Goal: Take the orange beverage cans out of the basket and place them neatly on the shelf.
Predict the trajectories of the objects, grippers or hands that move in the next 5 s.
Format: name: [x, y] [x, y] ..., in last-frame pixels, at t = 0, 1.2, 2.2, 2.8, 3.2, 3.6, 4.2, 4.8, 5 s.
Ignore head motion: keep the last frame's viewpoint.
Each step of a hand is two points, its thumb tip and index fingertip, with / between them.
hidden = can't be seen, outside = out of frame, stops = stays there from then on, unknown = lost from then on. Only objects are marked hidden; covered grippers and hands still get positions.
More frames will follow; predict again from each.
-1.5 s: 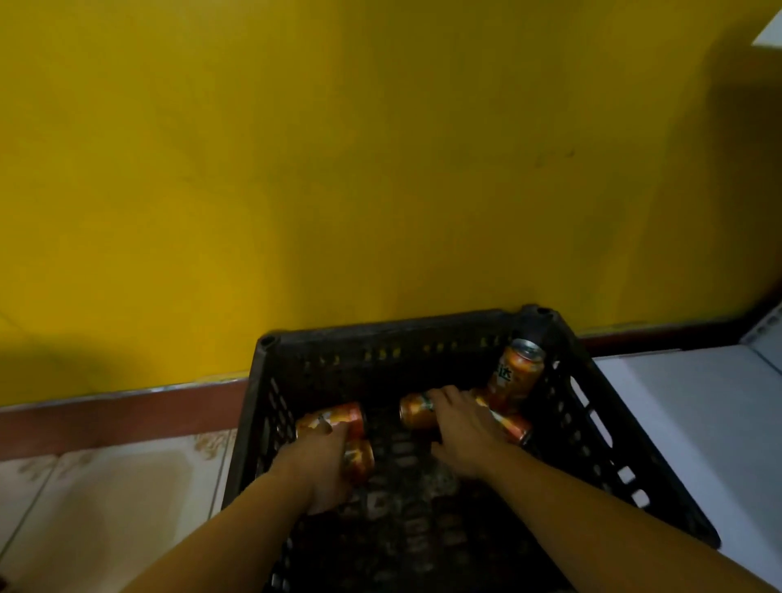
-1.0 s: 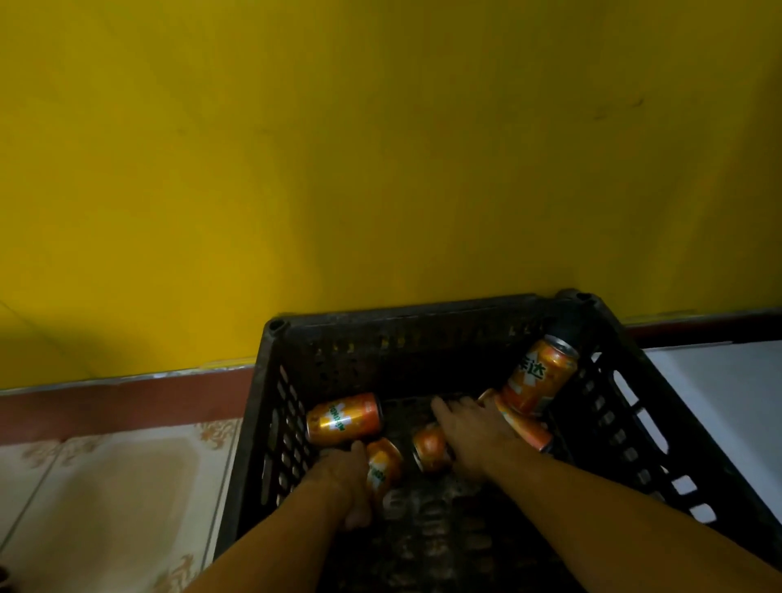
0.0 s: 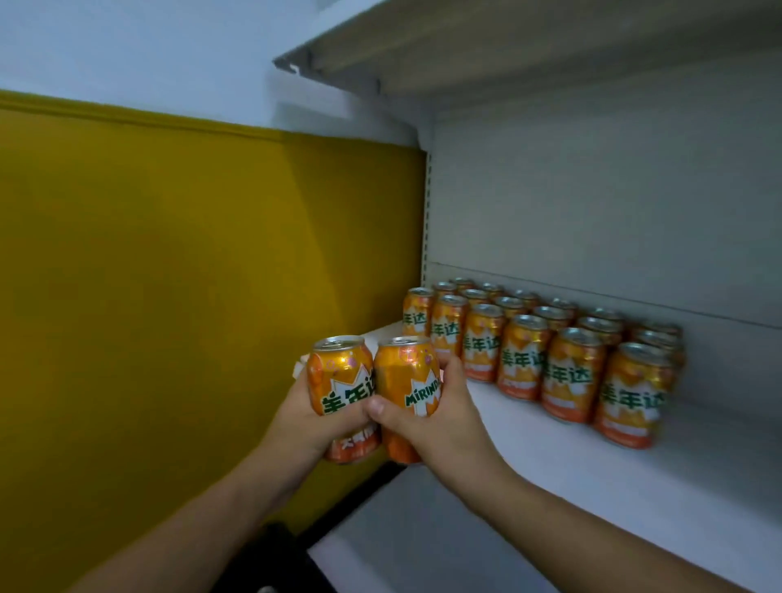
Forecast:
orange Mirinda can: [343, 397] [520, 386] [390, 326] [404, 329] [400, 327] [398, 327] [398, 328] [396, 328] [397, 322]
orange Mirinda can: [408, 397] [583, 420] [460, 365] [455, 365] [455, 363] [451, 360] [438, 350] [428, 346] [424, 346]
left hand: [387, 408]/[363, 356] [552, 438]/[522, 352] [416, 360]/[385, 329] [421, 357]/[393, 335] [419, 354]/[390, 335] [415, 351]/[386, 335] [417, 359]/[385, 333] [415, 362]/[386, 335] [386, 353]/[361, 328]
right hand: [373, 409]/[411, 356] [600, 436]/[625, 366] [446, 375]/[464, 314] [454, 375]/[464, 313] [449, 376]/[470, 314] [442, 350]/[460, 297] [438, 348]/[414, 305] [432, 347]/[408, 297] [402, 358]/[389, 304]

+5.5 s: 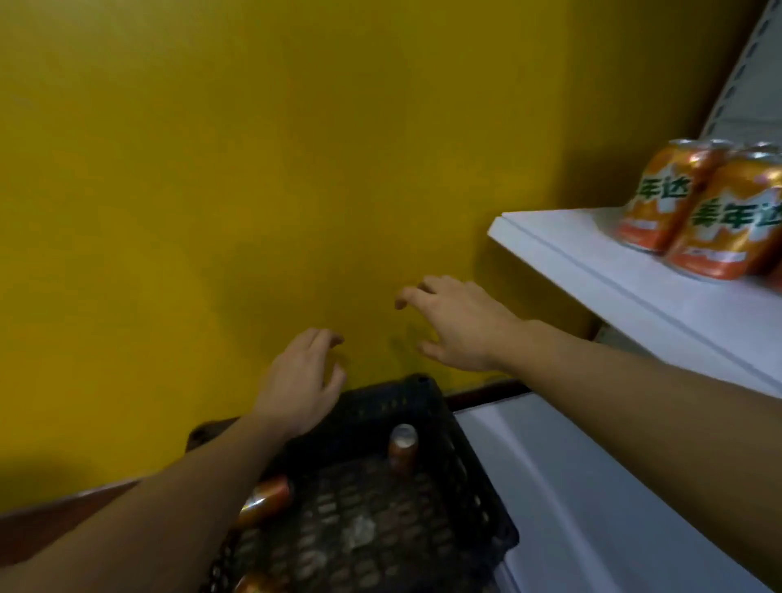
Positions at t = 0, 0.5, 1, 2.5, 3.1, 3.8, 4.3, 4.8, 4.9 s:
orange Mirinda can: [403, 447] [386, 455] [389, 461] outside outside outside stops
orange Mirinda can: [263, 501] [273, 498] [273, 507] [753, 211] outside outside outside outside outside
left hand: [342, 357]/[340, 338] [281, 525]/[282, 473] [283, 522]/[269, 485] [764, 258]/[683, 195] [777, 280]/[701, 202] outside outside outside outside
right hand: [413, 338]/[395, 297] [389, 451]/[381, 420] [397, 477]/[384, 438] outside outside outside outside outside outside

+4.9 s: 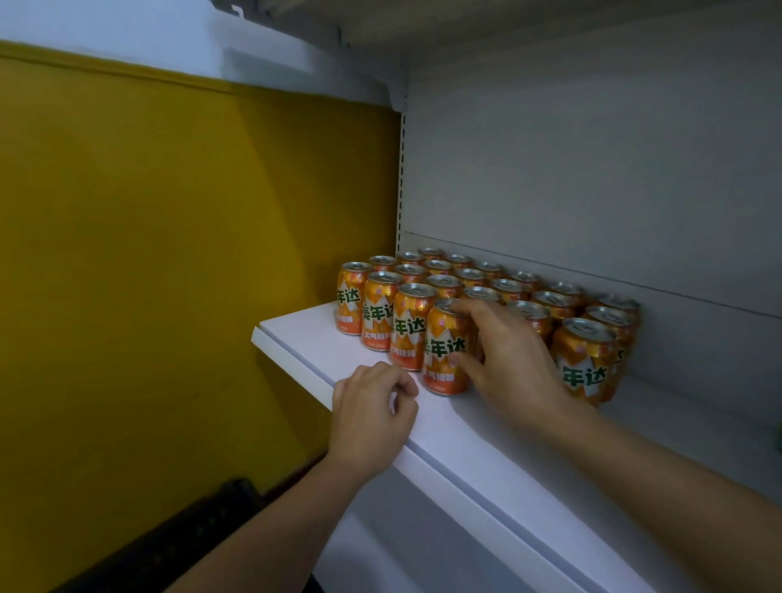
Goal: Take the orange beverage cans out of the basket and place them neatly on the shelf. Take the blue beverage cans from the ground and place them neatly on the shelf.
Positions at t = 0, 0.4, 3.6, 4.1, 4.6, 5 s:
left hand: [408, 388]/[417, 392] [398, 396]/[406, 395] [493, 407]/[473, 332] [495, 406]/[470, 366] [345, 528]/[344, 518] outside
right hand: [450, 353]/[454, 296] [434, 356]/[440, 302] unknown

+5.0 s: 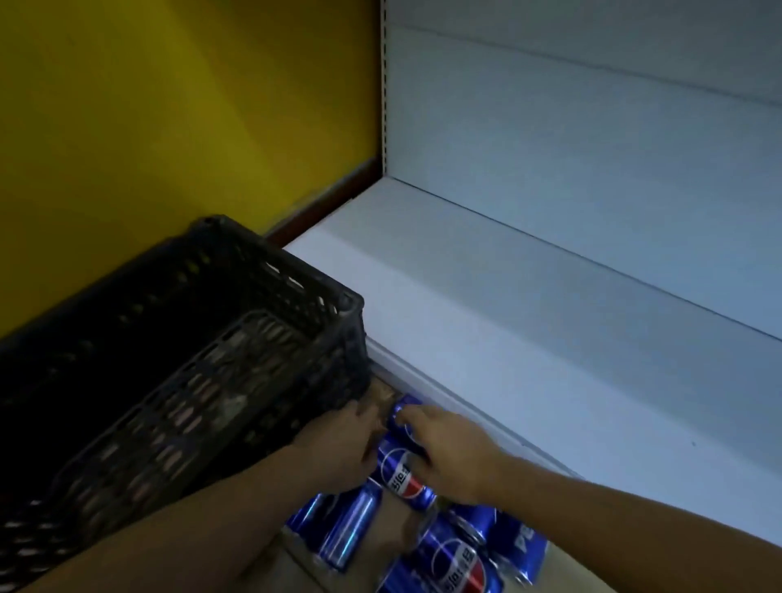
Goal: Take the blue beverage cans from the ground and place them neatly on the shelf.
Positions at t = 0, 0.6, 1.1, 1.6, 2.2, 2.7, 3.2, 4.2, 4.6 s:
blue Pepsi can: [403, 474] [388, 458] [418, 376] hidden hidden outside outside outside outside
blue Pepsi can: [310, 514] [329, 478] [343, 396] hidden hidden hidden hidden hidden hidden
left hand: [379, 446]/[376, 404] [329, 516]/[332, 431] [365, 404]/[326, 318] unknown
right hand: [412, 450]/[400, 413] [407, 502]/[359, 441] [399, 405]/[428, 315] unknown

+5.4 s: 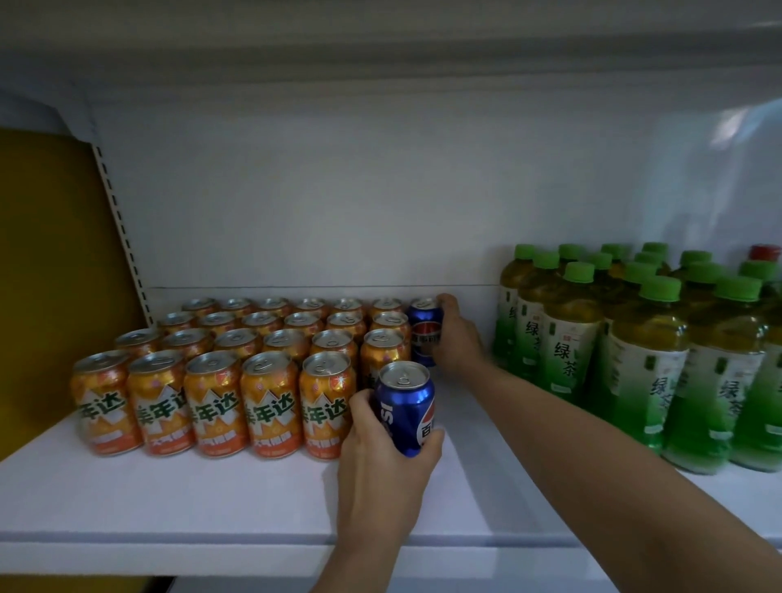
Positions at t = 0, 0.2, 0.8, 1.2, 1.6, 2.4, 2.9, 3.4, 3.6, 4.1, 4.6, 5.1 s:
blue Pepsi can: [425, 330] [427, 330] [425, 308] stops
blue Pepsi can: [406, 410] [405, 409] [438, 413] [436, 357] [432, 348] [429, 330] stops
blue Pepsi can: hidden hidden hidden hidden hidden outside outside outside outside outside outside [431, 476]
blue Pepsi can: hidden hidden hidden hidden hidden hidden outside outside outside outside outside [365, 501]
left hand: [444, 432]/[385, 388] [444, 433]/[390, 386] [456, 434]/[422, 376] [425, 445]/[421, 437] [427, 444]/[421, 434] outside outside outside outside outside outside [401, 471]/[340, 410]
right hand: [417, 337]/[438, 297] [421, 336]/[446, 297] [437, 434]/[421, 358] [428, 370]/[435, 316] [424, 363]/[428, 312] outside outside outside outside outside outside/[254, 552] [403, 499]/[432, 402]

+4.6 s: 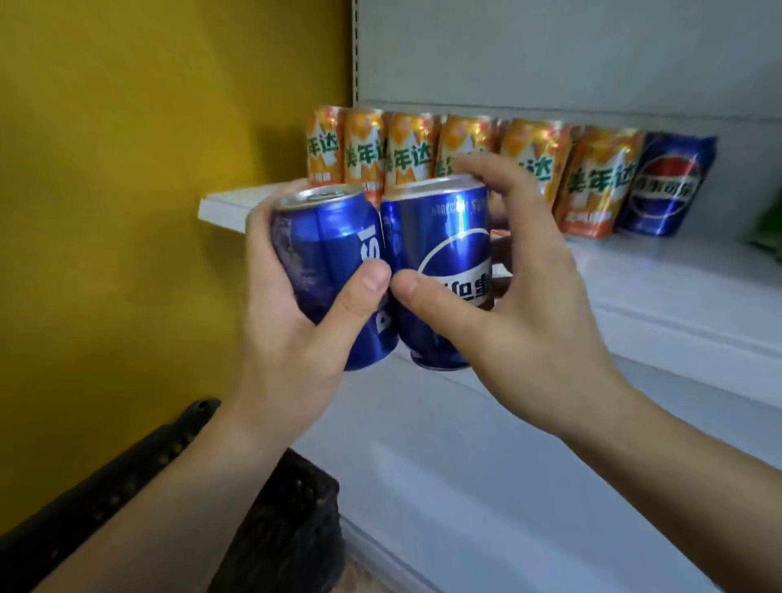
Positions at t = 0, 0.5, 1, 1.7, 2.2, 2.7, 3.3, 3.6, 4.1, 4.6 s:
blue Pepsi can: [440, 271] [683, 179] [722, 191] [749, 175] [701, 170] [706, 161] [764, 84] stops
blue Pepsi can: [337, 275] [613, 106] [631, 108] [628, 127] [631, 147] [654, 150] [720, 165] [770, 157] outside [743, 161]
left hand: [382, 265]/[321, 192] [630, 196]/[571, 107] [646, 225]/[610, 86] [653, 221]/[591, 110] [635, 230]/[587, 124] [672, 241]/[605, 114] [677, 224]/[664, 161] [763, 258]/[732, 160] [673, 251]/[682, 242] [684, 245]/[698, 240]
right hand: [396, 281]/[457, 167] [629, 215]/[719, 112] [638, 244]/outside [708, 164]/outside [695, 173]/[718, 124] [701, 163]/[744, 114] [716, 192]/[724, 110] [743, 187]/outside [767, 204]/outside [721, 183]/[758, 136]

